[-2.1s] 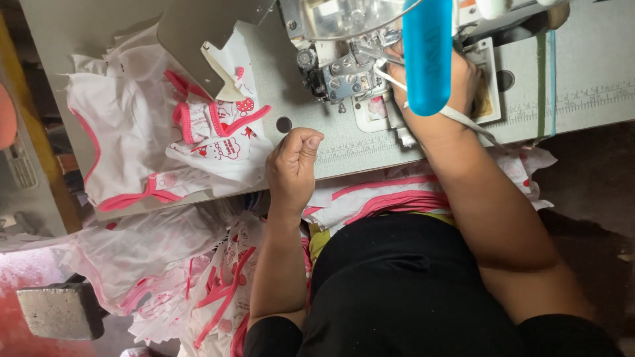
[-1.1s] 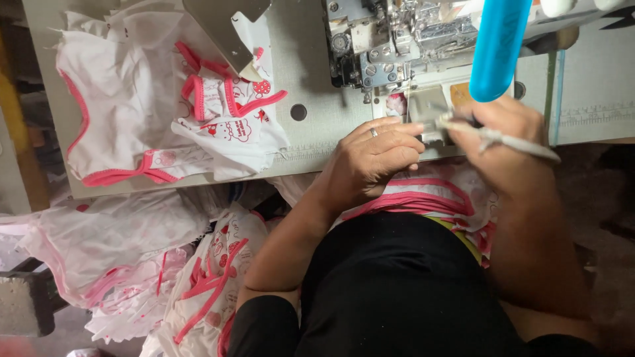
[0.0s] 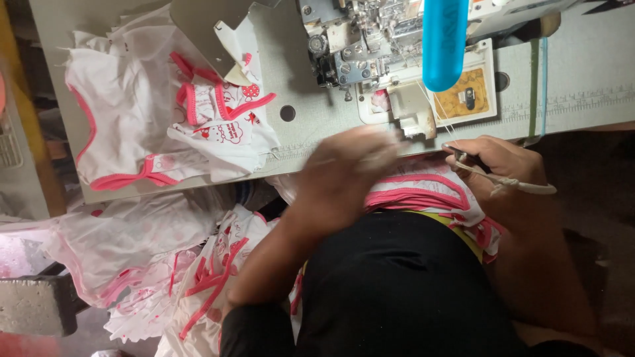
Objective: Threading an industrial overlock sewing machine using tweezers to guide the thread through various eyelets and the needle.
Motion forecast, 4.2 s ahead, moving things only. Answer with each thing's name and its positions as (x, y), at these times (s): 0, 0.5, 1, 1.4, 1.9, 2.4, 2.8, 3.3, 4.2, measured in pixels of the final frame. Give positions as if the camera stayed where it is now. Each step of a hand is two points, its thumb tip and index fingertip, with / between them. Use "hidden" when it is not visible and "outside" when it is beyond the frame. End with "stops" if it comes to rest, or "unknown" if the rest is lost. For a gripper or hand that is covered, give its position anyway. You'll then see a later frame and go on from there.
metal tweezers with white cord: (464, 158) (490, 134) (474, 139) (441, 153) (404, 156) (388, 166) (388, 155) (513, 104) (592, 105)
white sewing thread: (442, 114) (450, 132) (417, 129) (406, 126) (394, 116) hidden hidden hidden hidden
left hand: (348, 162)/(364, 144) (443, 141)/(430, 145) (403, 119)/(413, 138) (401, 113)/(402, 138) (390, 108)/(393, 125) (385, 111)/(389, 134) (381, 104)/(381, 119) (347, 150)/(351, 146) (413, 105)/(420, 129)
right hand: (449, 159)/(449, 147) (456, 143)/(456, 158) (433, 131)/(447, 155) (391, 130)/(432, 159) (389, 123)/(410, 157) (383, 120)/(401, 165) (375, 139)/(412, 149) (476, 101)/(495, 126) (624, 62)/(607, 52)

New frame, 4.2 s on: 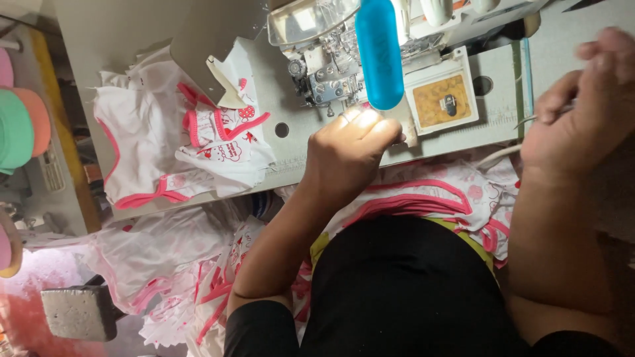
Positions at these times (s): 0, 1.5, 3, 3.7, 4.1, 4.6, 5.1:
metal tweezers with white cord: (568, 107) hidden (460, 154) (496, 137) (538, 157) (468, 157) (444, 180)
white sewing thread: hidden hidden (406, 145) (403, 137) (400, 122) (392, 118) (391, 119)
left hand: (380, 121)/(388, 143) (422, 137)/(402, 149) (395, 128)/(388, 146) (393, 130)/(399, 134) (389, 119)/(391, 124) (385, 116)/(393, 118) (387, 117)/(398, 119)
right hand: (591, 63)/(579, 53) outside (412, 151)/(414, 156) (453, 133)/(447, 118) (587, 159)/(483, 129) (439, 146)/(439, 131) (415, 166)/(423, 157)

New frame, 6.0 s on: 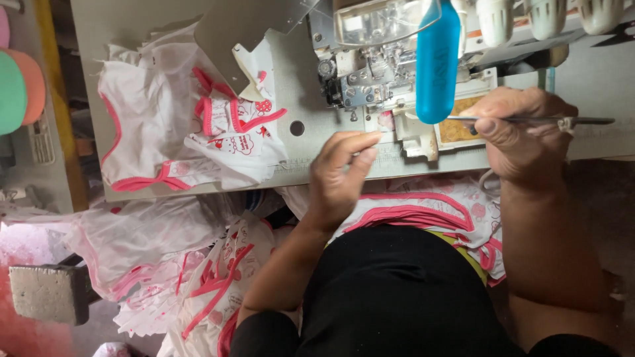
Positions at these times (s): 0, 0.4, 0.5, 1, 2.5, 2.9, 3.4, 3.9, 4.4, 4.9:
metal tweezers with white cord: (526, 120) (485, 119) (483, 115) (474, 99) (504, 132) (511, 148) (511, 180) (518, 149) (491, 112) (484, 113)
white sewing thread: hidden hidden hidden hidden (400, 121) (417, 130) (434, 126) hidden hidden hidden
left hand: (366, 147)/(371, 134) (416, 125)/(421, 115) (422, 120)/(431, 108) (430, 115)/(440, 100) (391, 128)/(401, 113) (414, 119)/(409, 129) (421, 112)/(423, 123) (401, 120)/(410, 113) (299, 144)/(300, 134) (300, 141)/(302, 131)

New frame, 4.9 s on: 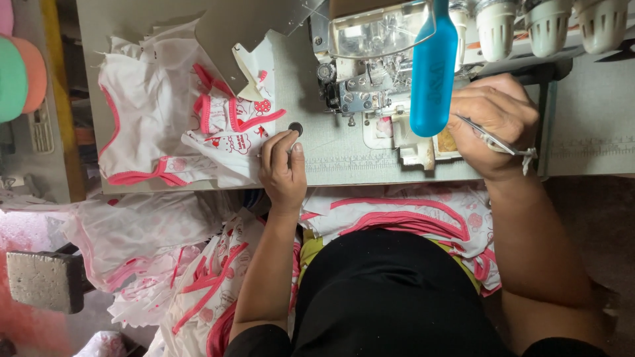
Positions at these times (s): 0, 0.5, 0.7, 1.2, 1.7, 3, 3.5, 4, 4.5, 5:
metal tweezers with white cord: (473, 125) (474, 126) (472, 128) (472, 127) (517, 156) (491, 162) (502, 175) (479, 186) (505, 158) (461, 167)
white sewing thread: hidden hidden hidden hidden hidden (393, 135) (413, 142) (403, 140) hidden hidden
left hand: (294, 143)/(295, 133) (296, 143)/(296, 132) (296, 143)/(296, 132) (296, 143)/(296, 133) (404, 135)/(407, 112) (385, 141)/(396, 124) (390, 138)/(396, 140) (394, 137)/(399, 140) (359, 141)/(373, 138) (337, 142)/(343, 136)
right hand: (439, 96)/(440, 107) (438, 97)/(443, 108) (437, 94)/(443, 108) (440, 95)/(446, 111) (475, 143)/(488, 144) (457, 159)/(467, 154) (458, 157)/(476, 153) (439, 177)/(446, 174) (456, 139)/(468, 143) (423, 151)/(431, 143)

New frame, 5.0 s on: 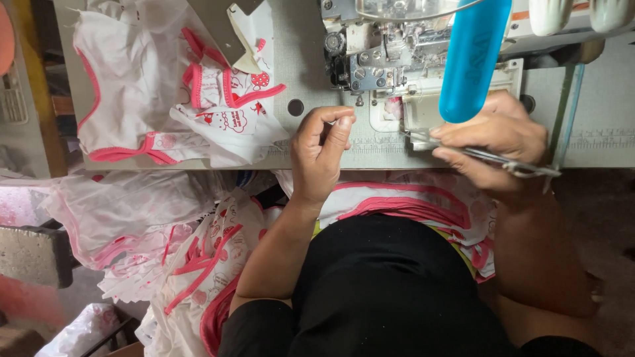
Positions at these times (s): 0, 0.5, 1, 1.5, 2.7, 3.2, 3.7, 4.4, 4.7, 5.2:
metal tweezers with white cord: (481, 154) (448, 123) (404, 119) (515, 117) (475, 93) (466, 92) (465, 97) (466, 97) (468, 95) (476, 85)
white sewing thread: hidden hidden (386, 137) hidden (419, 106) stops
left hand: (346, 121)/(352, 114) (295, 123)/(298, 118) (297, 123)/(300, 116) (301, 122)/(304, 117) (306, 120)/(309, 117) stops
right hand: (440, 134)/(450, 126) (412, 109)/(422, 106) (380, 118)/(396, 116) (461, 98)/(468, 97) (451, 74)/(458, 80) (445, 72)/(455, 86) (440, 76)/(448, 86) (440, 76)/(447, 88) (440, 73)/(449, 83) (448, 74)/(461, 73)

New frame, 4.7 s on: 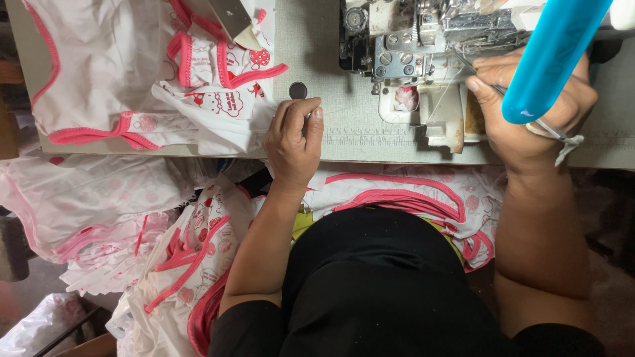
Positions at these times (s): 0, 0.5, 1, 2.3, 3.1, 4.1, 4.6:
metal tweezers with white cord: (502, 91) (509, 81) (507, 87) (528, 163) (462, 259) outside outside
white sewing thread: (440, 97) (439, 100) (439, 98) hidden (414, 176) (474, 172) (552, 101)
left hand: (314, 109)/(317, 103) (315, 109)/(318, 103) (317, 109)/(319, 103) (338, 108)/(339, 92) (419, 170)/(427, 177) (490, 231)/(476, 225) (469, 194)/(466, 179)
right hand: (469, 65)/(478, 77) (475, 66)/(491, 66) (465, 65)/(481, 65) (510, 166)/(530, 157) (444, 272)/(448, 261) (519, 164)/(442, 152) (570, 124)/(547, 133)

